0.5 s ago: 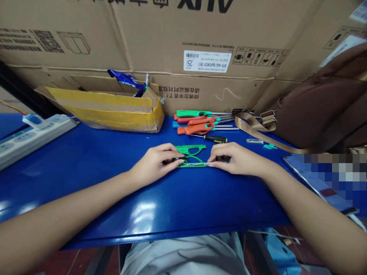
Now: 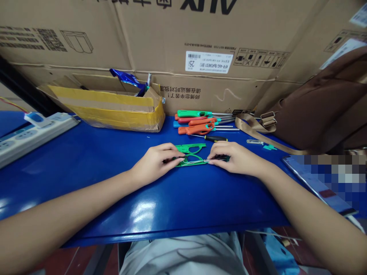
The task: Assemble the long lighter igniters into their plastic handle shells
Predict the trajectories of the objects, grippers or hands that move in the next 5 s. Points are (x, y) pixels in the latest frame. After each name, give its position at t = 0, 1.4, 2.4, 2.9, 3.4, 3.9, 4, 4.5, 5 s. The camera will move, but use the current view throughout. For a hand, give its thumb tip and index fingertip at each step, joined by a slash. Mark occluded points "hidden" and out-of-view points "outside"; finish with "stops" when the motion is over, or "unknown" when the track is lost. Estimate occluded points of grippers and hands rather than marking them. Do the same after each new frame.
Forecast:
green plastic handle shell half: (188, 161) (186, 165) (188, 166) (188, 166) (188, 167) stops
metal igniter tube with wires: (206, 161) (200, 167) (202, 168) (202, 167) (205, 168) stops
left hand: (183, 160)/(187, 158) (183, 170)/(190, 160) (184, 170)/(191, 161) (185, 171)/(192, 162) (184, 171)/(191, 163) (186, 175)/(194, 168) (186, 176)/(194, 168) (188, 181)/(193, 170) (191, 190)/(192, 181)
right hand: (210, 162)/(209, 164) (201, 170)/(200, 169) (203, 169)/(203, 169) (205, 164)/(206, 169) (202, 172)/(203, 170) (205, 173)/(201, 172) (205, 173)/(202, 172) (203, 172)/(203, 173) (204, 170)/(204, 173)

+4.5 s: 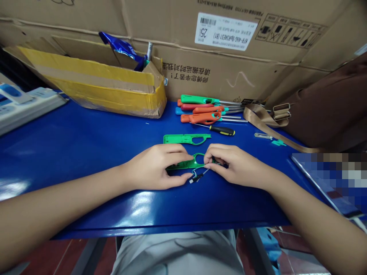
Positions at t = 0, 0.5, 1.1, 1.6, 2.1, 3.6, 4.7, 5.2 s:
left hand: (190, 175)/(197, 163) (193, 185)/(195, 175) (188, 163)/(194, 160) (188, 162)/(195, 158) (187, 157)/(194, 155) (189, 168)/(198, 162) (190, 177)/(198, 177) (188, 183)/(196, 184)

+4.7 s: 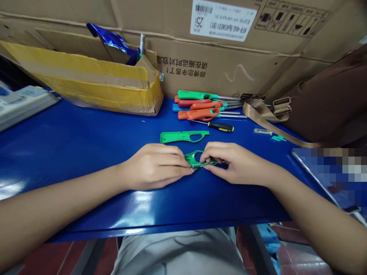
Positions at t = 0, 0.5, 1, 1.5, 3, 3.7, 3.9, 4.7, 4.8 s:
green plastic handle shell half: (190, 160) (191, 163) (191, 166) (191, 167) (193, 169) (192, 177) (195, 169) stops
metal igniter tube with wires: (209, 162) (210, 163) (211, 165) (210, 166) (211, 167) (213, 163) (212, 162) (212, 159) (221, 150)
left hand: (187, 175)/(195, 175) (185, 182)/(194, 182) (185, 187)/(195, 190) (188, 188)/(196, 188) (189, 180)/(194, 177) (194, 192)/(198, 174) (197, 194)/(200, 173) (189, 174)/(196, 167) (188, 172)/(196, 165)
right hand: (207, 167)/(201, 165) (207, 169)/(200, 167) (208, 173)/(202, 171) (206, 173)/(200, 171) (209, 173)/(207, 173) (212, 170)/(213, 171) (210, 170)/(210, 168) (213, 164)/(208, 164) (216, 152)/(209, 149)

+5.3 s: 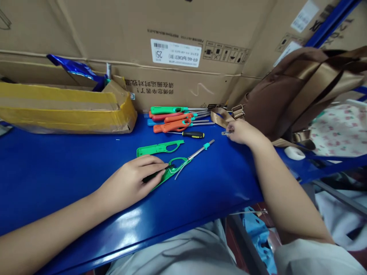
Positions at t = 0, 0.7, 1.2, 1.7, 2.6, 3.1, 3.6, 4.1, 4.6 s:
green plastic handle shell half: (169, 170) (169, 168) (170, 168) (161, 167) (153, 169) (165, 165) (165, 168) (163, 170) (162, 171)
metal igniter tube with wires: (194, 154) (196, 153) (196, 156) (193, 161) (187, 162) (186, 164) (185, 165) (181, 166) (189, 162)
small teal plastic trigger: (235, 138) (237, 137) (192, 135) (176, 145) (163, 161) (173, 155) (175, 160) (175, 163) (177, 171)
left hand: (164, 173)/(171, 168) (164, 173)/(174, 163) (167, 177)/(176, 166) (158, 177)/(170, 162) (164, 168)/(163, 166) (161, 174)/(166, 170) (158, 172)/(165, 163) (157, 174)/(164, 167) (158, 173)/(164, 168)
right hand: (230, 136)/(226, 133) (243, 141)/(239, 137) (193, 136)/(190, 137) (173, 154)/(174, 146) (167, 167)/(173, 160) (175, 157)/(180, 153) (179, 161)/(185, 162) (179, 163)/(184, 165) (181, 171)/(182, 170)

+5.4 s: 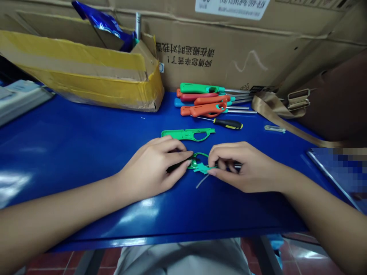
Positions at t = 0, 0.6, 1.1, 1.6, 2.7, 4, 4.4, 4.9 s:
metal igniter tube with wires: (228, 166) (221, 163) (221, 163) (222, 162) (222, 162) (223, 161) (223, 163) (210, 166)
small teal plastic trigger: (201, 169) (201, 161) stops
left hand: (189, 162)/(196, 157) (189, 160)/(193, 159) (190, 161)/(194, 160) (190, 161)/(194, 161) (190, 160)/(192, 161) (188, 169)/(198, 158) (183, 171)/(194, 159) (187, 172)/(193, 165)
right hand: (210, 172)/(214, 173) (209, 165)/(216, 170) (206, 165)/(211, 169) (208, 165)/(210, 172) (206, 163)/(207, 170) (211, 162)/(213, 168) (211, 164)/(208, 171) (213, 166)/(212, 173)

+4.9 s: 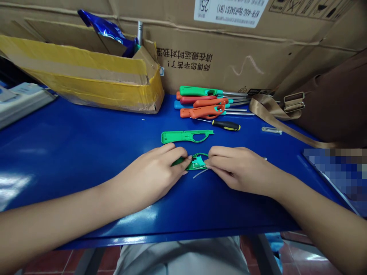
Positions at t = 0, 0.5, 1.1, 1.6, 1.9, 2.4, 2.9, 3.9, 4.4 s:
green plastic handle shell half: (191, 163) (188, 168) (189, 167) (187, 165) (186, 165) (186, 157) (189, 154) (189, 155) (190, 159)
metal igniter tube with wires: (208, 166) (220, 164) (219, 165) (216, 168) (213, 168) (217, 160) (211, 156) (210, 155) (217, 159)
small teal plastic trigger: (198, 161) (201, 165) (197, 166) (193, 164) (192, 164) (189, 156) (190, 154) (190, 153) (197, 157)
left hand: (186, 172)/(192, 165) (188, 174)/(200, 161) (194, 173)/(200, 159) (193, 167)/(192, 164) (194, 167)/(193, 164) (191, 160)/(191, 154) (189, 158)/(193, 146) (189, 156)/(193, 147) (191, 164)/(199, 153)
right hand: (211, 166)/(211, 173) (208, 170)/(209, 169) (206, 170)/(202, 160) (202, 170)/(197, 161) (202, 169)/(195, 158) (207, 165)/(201, 151) (215, 156)/(211, 158) (211, 154)/(208, 158) (215, 158)/(220, 162)

